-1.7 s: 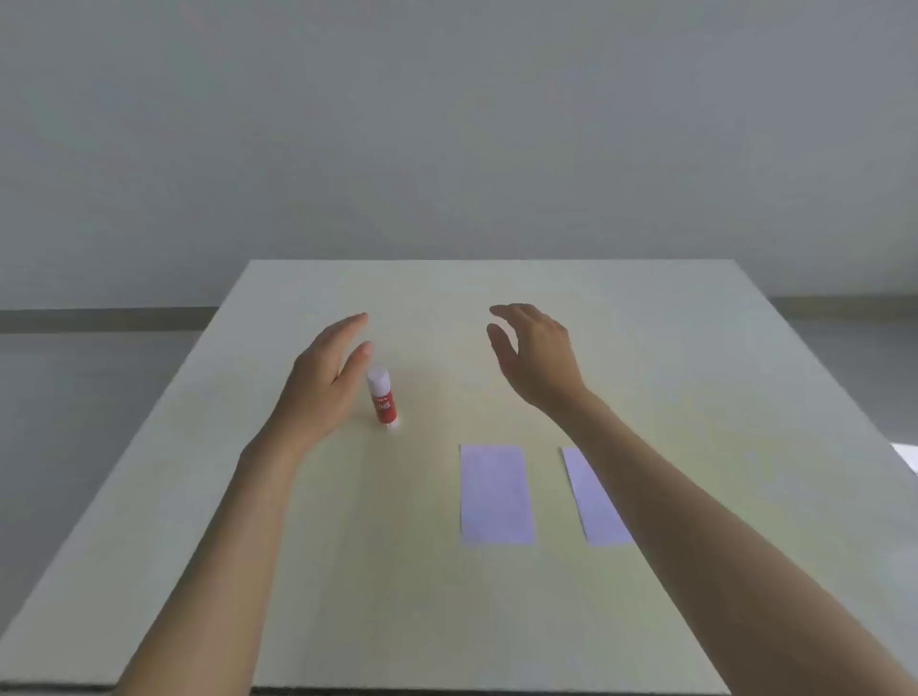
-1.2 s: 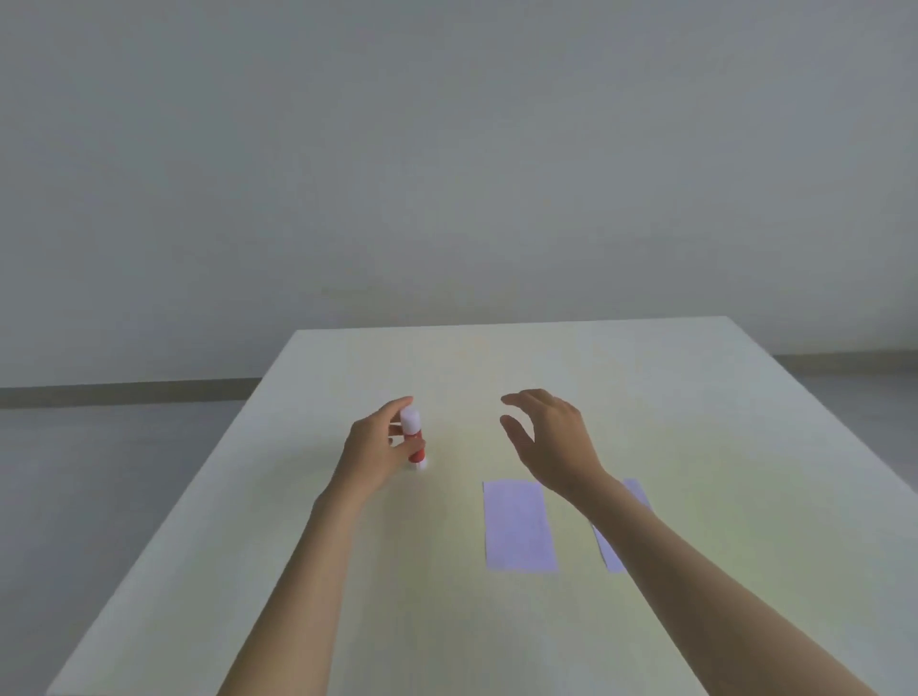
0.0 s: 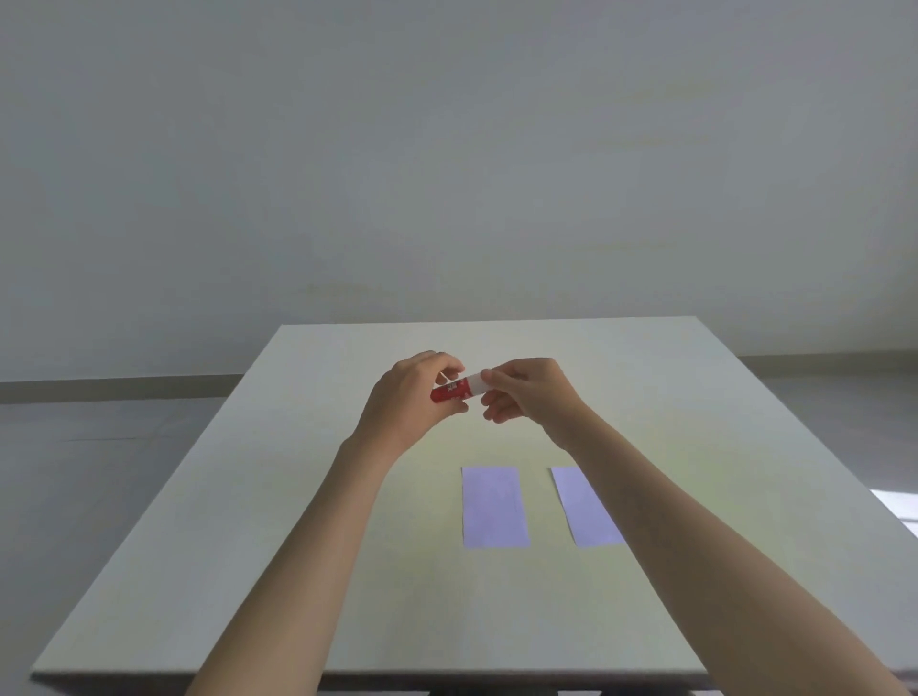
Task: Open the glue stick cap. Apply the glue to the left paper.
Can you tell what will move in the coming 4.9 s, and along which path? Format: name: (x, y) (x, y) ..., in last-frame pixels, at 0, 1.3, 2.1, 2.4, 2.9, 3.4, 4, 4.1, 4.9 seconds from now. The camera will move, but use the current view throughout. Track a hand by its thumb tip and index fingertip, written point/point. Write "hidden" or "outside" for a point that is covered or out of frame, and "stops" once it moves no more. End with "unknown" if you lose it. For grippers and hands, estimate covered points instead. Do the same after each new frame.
red and white glue stick: (450, 390) (458, 387) (446, 390) (448, 397) (458, 388) (521, 424) (498, 453) (497, 451) (526, 447)
white glue stick cap: (479, 383) (491, 379) (629, 427) stops
left hand: (464, 406)/(460, 371) (469, 399)/(468, 377) (452, 392)/(444, 385) (451, 399)/(448, 391) (459, 386)/(454, 387) (475, 500)/(469, 445) (470, 529)/(473, 462) stops
right hand: (486, 376)/(481, 387) (489, 369)/(496, 389) (633, 426)/(630, 419) (638, 433)/(630, 424) (538, 390)/(541, 380) (521, 419)/(526, 423) (494, 453)/(500, 445) (492, 453)/(498, 445) (528, 441)/(532, 441)

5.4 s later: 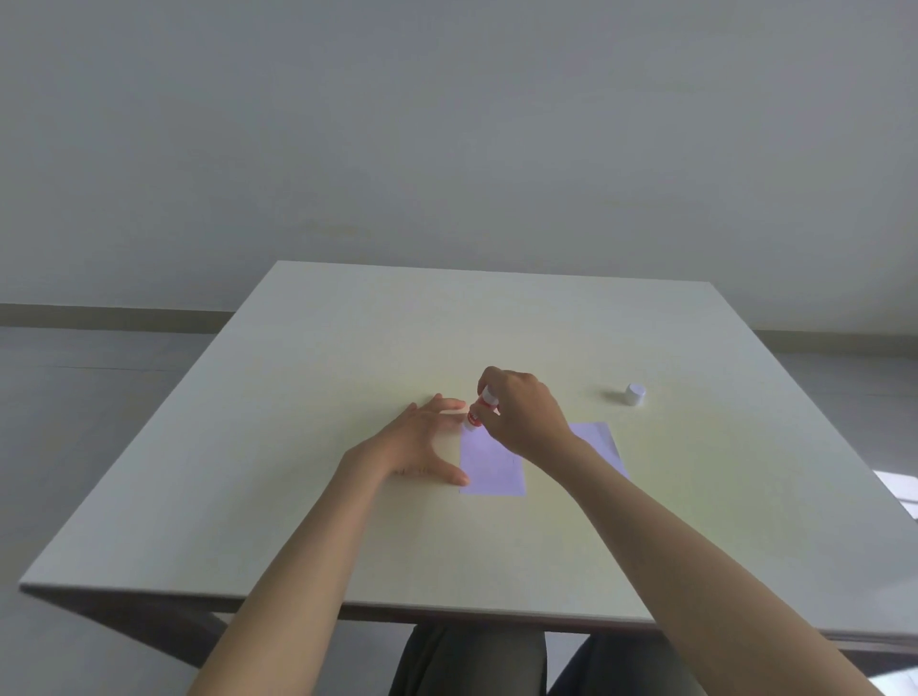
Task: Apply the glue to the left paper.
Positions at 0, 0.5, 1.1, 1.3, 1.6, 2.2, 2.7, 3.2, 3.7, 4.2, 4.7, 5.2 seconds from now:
red and white glue stick: (480, 410) (482, 422) (488, 459) (502, 458) (536, 451) (520, 412) (522, 440) (520, 464) (493, 432) (532, 434) (536, 433) (559, 429)
right hand: (482, 401)/(487, 398) (479, 419)/(486, 414) (485, 454)/(492, 459) (500, 455)/(508, 463) (533, 448)/(541, 451) (522, 408)/(527, 407) (520, 433)/(524, 429) (513, 458)/(519, 461) (483, 434)/(495, 430) (527, 431)/(535, 431) (531, 429)/(537, 428) (557, 421)/(559, 423)

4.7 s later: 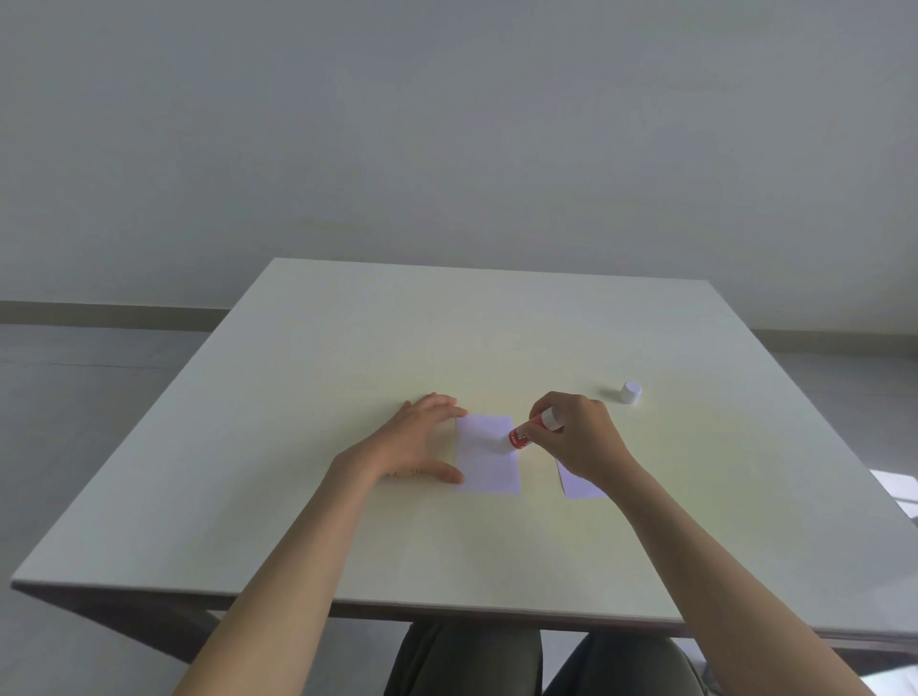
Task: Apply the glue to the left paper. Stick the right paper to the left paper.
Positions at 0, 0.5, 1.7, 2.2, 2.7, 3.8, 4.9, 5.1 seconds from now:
red and white glue stick: (531, 431) (554, 427) (432, 372) (405, 386) (398, 369) stops
lavender paper sheet: (579, 479) (579, 479) (579, 479) (579, 479) (579, 479) (593, 452) (512, 396) (497, 410)
left hand: (463, 475)/(464, 408) (462, 475)/(465, 415) (438, 378)/(442, 372) (407, 394)/(410, 391) (398, 377)/(401, 375) (399, 356)/(386, 333) (478, 386)/(477, 386) (468, 402)/(457, 402)
right hand: (526, 426)/(532, 426) (552, 419)/(554, 421) (616, 381)/(618, 365) (620, 398)/(624, 370) (621, 398)/(624, 372) (556, 441)/(553, 420) (535, 388)/(533, 394) (521, 403)/(523, 409)

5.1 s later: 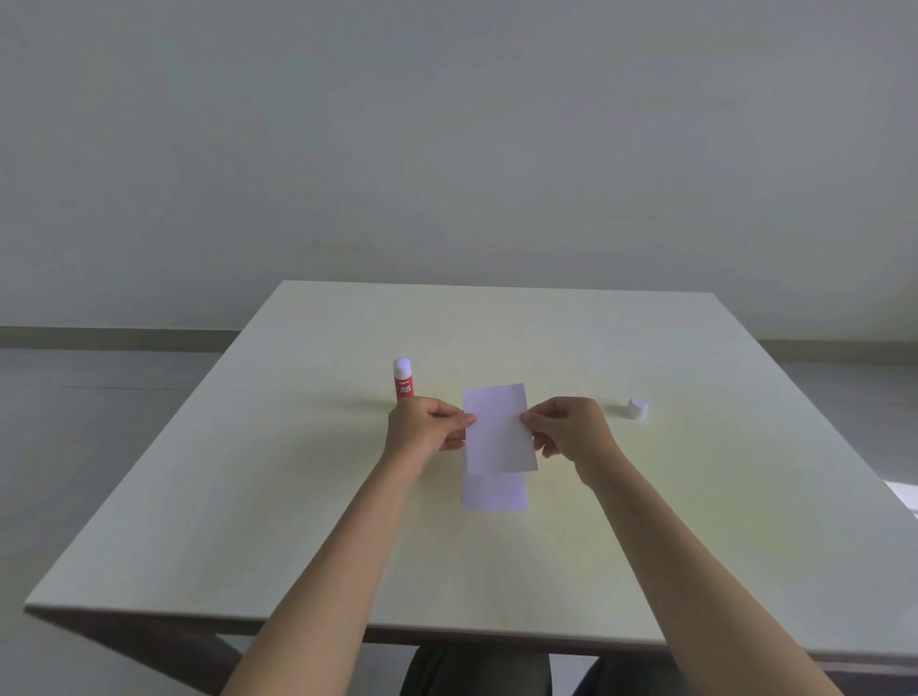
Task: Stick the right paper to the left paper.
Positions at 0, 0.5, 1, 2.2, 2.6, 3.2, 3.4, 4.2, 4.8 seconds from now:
lavender paper sheet: (499, 429) (489, 460) (492, 468) stops
left hand: (472, 420)/(462, 421) (454, 444)/(458, 448) (451, 451)/(452, 463) (451, 451)/(460, 445) (472, 487)/(478, 440) (474, 500)/(473, 441) (475, 499)/(474, 443) (475, 498)/(480, 433) (477, 498)/(469, 419)
right hand: (526, 420)/(527, 426) (518, 452)/(520, 458) (522, 459)/(525, 464) (529, 465)/(529, 461) (527, 460)/(526, 454) (521, 460)/(491, 442) (546, 463)/(515, 440) (540, 503)/(532, 520) (490, 480)/(458, 474)

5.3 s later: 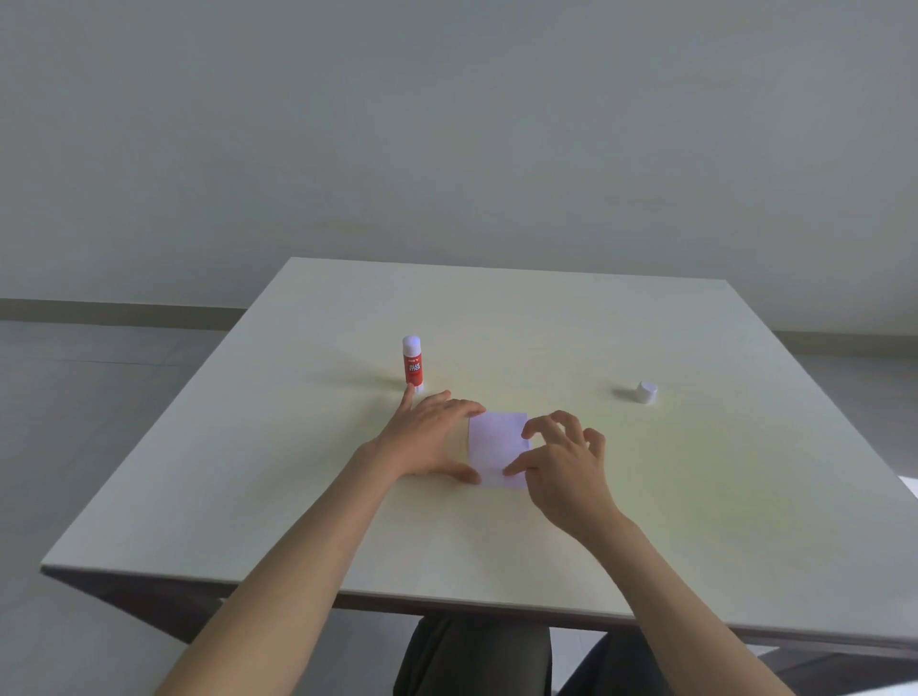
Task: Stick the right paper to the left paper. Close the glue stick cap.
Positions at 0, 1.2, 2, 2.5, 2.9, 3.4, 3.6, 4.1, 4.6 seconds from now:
red and white glue stick: (413, 364) (413, 364) (413, 364) (413, 364) (415, 364) (454, 331) (471, 330) (480, 340) (485, 347)
white glue stick cap: (645, 392) (645, 392) (645, 392) (645, 392) (643, 390) (561, 321) (532, 312) (521, 331) (527, 337)
left hand: (481, 477)/(481, 408) (480, 474)/(481, 420) (428, 391)/(430, 388) (416, 378)/(394, 353) (421, 374)/(419, 366) (455, 341)/(463, 323) (474, 341)/(482, 318) (482, 352)/(494, 327) (492, 356)/(502, 334)
right hand: (536, 458)/(502, 466) (525, 451)/(521, 439) (589, 410)/(582, 400) (637, 403)/(645, 373) (650, 398)/(637, 380) (564, 334)/(564, 315) (534, 326)/(535, 306) (530, 348)/(524, 326) (523, 351)/(527, 328)

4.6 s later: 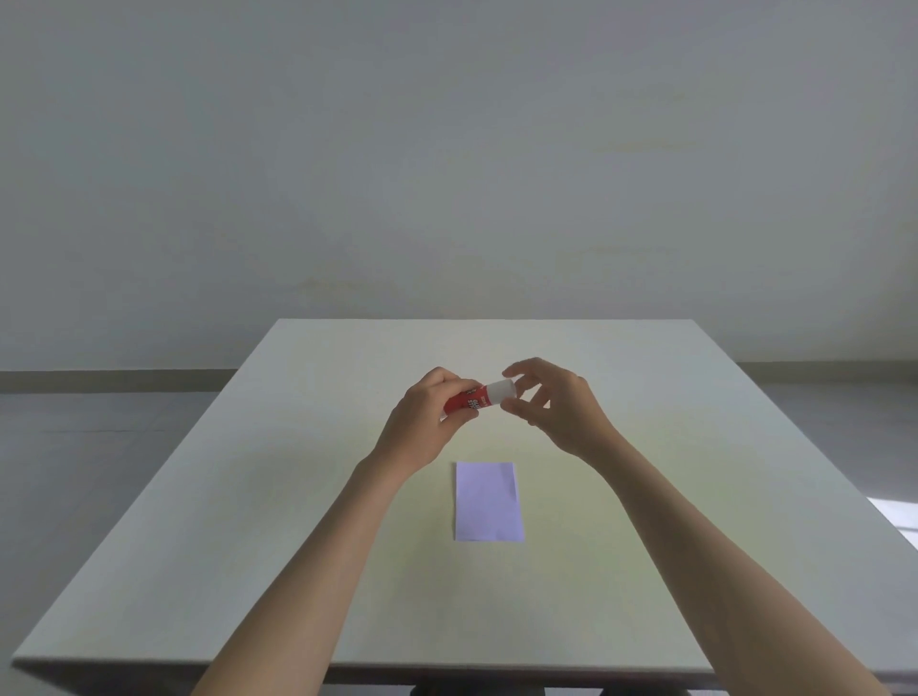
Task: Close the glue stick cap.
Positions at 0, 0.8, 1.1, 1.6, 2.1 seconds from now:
red and white glue stick: (466, 400) (462, 405) (438, 392) (407, 411) (407, 416)
white glue stick cap: (502, 390) (494, 393) (443, 367) (404, 389) (405, 396)
left hand: (473, 409)/(482, 387) (468, 412)/(475, 391) (440, 400)/(438, 390) (407, 418)/(406, 412) (413, 426)/(411, 414)
right hand: (502, 402)/(504, 380) (490, 399)/(497, 392) (497, 387)/(501, 378) (517, 404)/(516, 409) (520, 411)/(517, 419)

